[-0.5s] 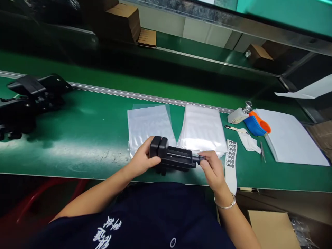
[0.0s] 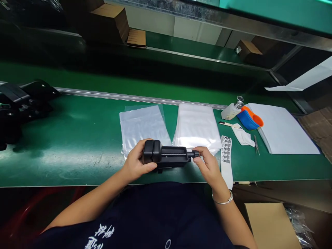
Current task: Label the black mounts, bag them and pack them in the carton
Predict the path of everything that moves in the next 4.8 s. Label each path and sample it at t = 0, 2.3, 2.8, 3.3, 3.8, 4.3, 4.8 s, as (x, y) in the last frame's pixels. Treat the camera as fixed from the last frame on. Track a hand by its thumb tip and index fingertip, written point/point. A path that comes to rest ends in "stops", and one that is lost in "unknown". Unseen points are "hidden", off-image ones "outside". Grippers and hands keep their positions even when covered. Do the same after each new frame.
black plastic mount: (167, 155) (160, 134) (177, 156) (171, 162) (173, 156) (170, 152) (159, 155)
left hand: (158, 163)/(153, 142) (144, 124)/(154, 130) (172, 159)/(176, 128) (173, 148)/(178, 133) (155, 164)/(163, 136) (156, 140)/(168, 144) (159, 136)/(168, 137)
right hand: (194, 157)/(192, 152) (167, 174)/(167, 157) (194, 146)/(183, 143) unknown

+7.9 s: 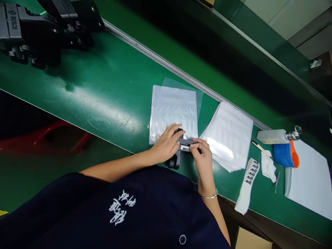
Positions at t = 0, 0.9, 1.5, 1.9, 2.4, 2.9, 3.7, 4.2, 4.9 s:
black plastic mount: (182, 145) (190, 149) (187, 152) (244, 168) (263, 184) (248, 179) (251, 183) (234, 173) (256, 191)
small barcode label: (185, 148) (188, 151) (183, 150) (234, 164) (237, 173) (224, 166) hidden hidden hidden
clear plastic bag: (175, 112) (175, 112) (175, 112) (175, 112) (175, 112) (175, 112) (175, 114) (169, 140) (178, 126)
left hand: (177, 142)/(185, 133) (182, 153)/(184, 150) (174, 131)/(178, 128) (169, 143)/(177, 143) (167, 137)/(171, 137) (203, 170)/(214, 158) (164, 150)/(173, 141) (151, 165)/(163, 167) (176, 148)/(174, 152)
right hand: (192, 145)/(191, 150) (195, 153)/(196, 141) (193, 158)/(195, 145) (236, 176)/(255, 171) (237, 181)/(266, 187) (227, 177)/(252, 176) (245, 180)/(259, 172) (235, 173)/(248, 164) (258, 179)/(254, 165)

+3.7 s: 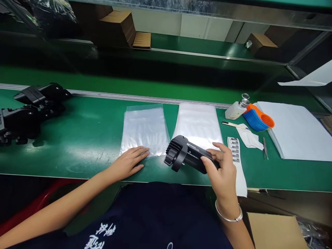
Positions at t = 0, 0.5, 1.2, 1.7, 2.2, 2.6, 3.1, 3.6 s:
black plastic mount: (190, 154) (183, 153) (215, 160) (165, 160) (165, 148) (168, 141) (162, 133) (150, 168)
small barcode label: hidden hidden hidden (169, 159) (166, 149) (166, 145) hidden hidden
clear plastic bag: (145, 130) (146, 154) (149, 138) (148, 133) (143, 134) (147, 131) (149, 134) (163, 173)
left hand: (142, 165)/(149, 154) (132, 185)/(145, 181) (150, 158)/(151, 162) (150, 147)/(154, 147) (153, 154)/(159, 148) (157, 149)/(165, 143) (163, 143)/(172, 136) (151, 159)/(161, 149)
right hand: (203, 157)/(212, 144) (194, 154)/(204, 142) (218, 151)/(214, 140) (178, 164)/(182, 151) (170, 155)/(174, 150) (174, 148)/(180, 143) (169, 146)/(172, 140) (157, 168)/(148, 164)

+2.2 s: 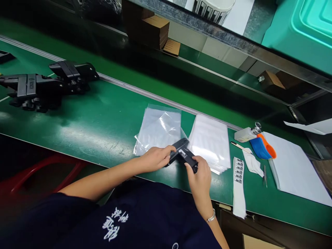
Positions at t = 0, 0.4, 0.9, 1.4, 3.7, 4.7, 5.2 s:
black plastic mount: (183, 153) (188, 148) (185, 139) (169, 170) outside hidden hidden
black plastic mount: hidden hidden hidden (11, 72) (11, 72) (11, 72) (61, 96)
clear plastic bag: (162, 134) (168, 133) (169, 136) (178, 177) outside hidden hidden
left hand: (171, 156)/(176, 151) (179, 153)/(185, 149) (188, 149)/(195, 145) (174, 162)/(182, 154) unknown
right hand: (188, 162)/(191, 157) (192, 155)/(196, 152) (189, 153)/(190, 148) (175, 171)/(167, 165) outside unknown

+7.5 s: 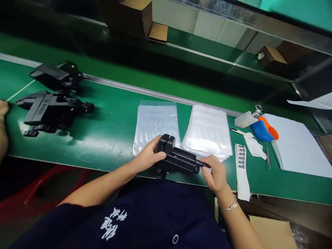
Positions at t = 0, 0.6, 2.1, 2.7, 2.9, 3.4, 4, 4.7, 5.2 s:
black plastic mount: (177, 158) (178, 147) (188, 153) (188, 153) (190, 153) (179, 148) (160, 142) (165, 143) (165, 143)
white strip of barcode labels: (242, 170) (242, 170) (242, 170) (242, 170) (242, 170) (242, 170) (239, 170) (234, 189) (241, 189)
small barcode label: hidden hidden hidden hidden hidden hidden hidden (238, 180) (252, 200)
left hand: (167, 153)/(170, 141) (168, 136)/(171, 136) (184, 156)/(188, 129) (182, 156)/(184, 128) (171, 169)/(180, 139) (166, 139)/(172, 144) (162, 126)/(161, 127) (245, 184)/(239, 173) (243, 192)/(243, 186)
right hand: (202, 167)/(196, 161) (199, 151)/(196, 148) unknown

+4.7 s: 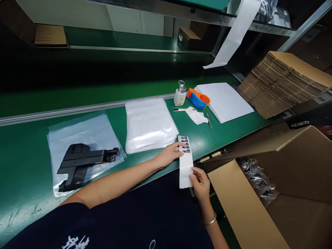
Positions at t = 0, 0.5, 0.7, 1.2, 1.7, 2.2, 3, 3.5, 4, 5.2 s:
black plastic mount: (83, 163) (83, 163) (83, 163) (82, 161) (89, 169) (86, 170) (85, 169) (85, 170) (88, 169) (115, 155)
white strip of barcode labels: (185, 161) (187, 159) (186, 155) (179, 142) stops
small barcode label: (186, 151) (197, 162) (206, 135) (176, 126) (106, 164) (103, 166) (102, 166) (101, 167) (102, 166) hidden
left hand: (187, 152)/(186, 145) (188, 160)/(190, 155) (184, 157)/(191, 151) (81, 151)/(91, 144) (94, 165)/(102, 156) (92, 165)/(101, 157) (90, 166)/(98, 155) (91, 180)/(101, 172) (90, 181)/(97, 175) (105, 175)/(112, 166)
right hand: (191, 175)/(191, 170) (202, 163)/(201, 163) (197, 150)/(206, 141) (180, 128)/(180, 130) (107, 158)/(112, 162) (105, 159)/(109, 164) (105, 159)/(110, 164) (105, 160)/(109, 164) (115, 163)/(109, 153) (136, 151)/(145, 134)

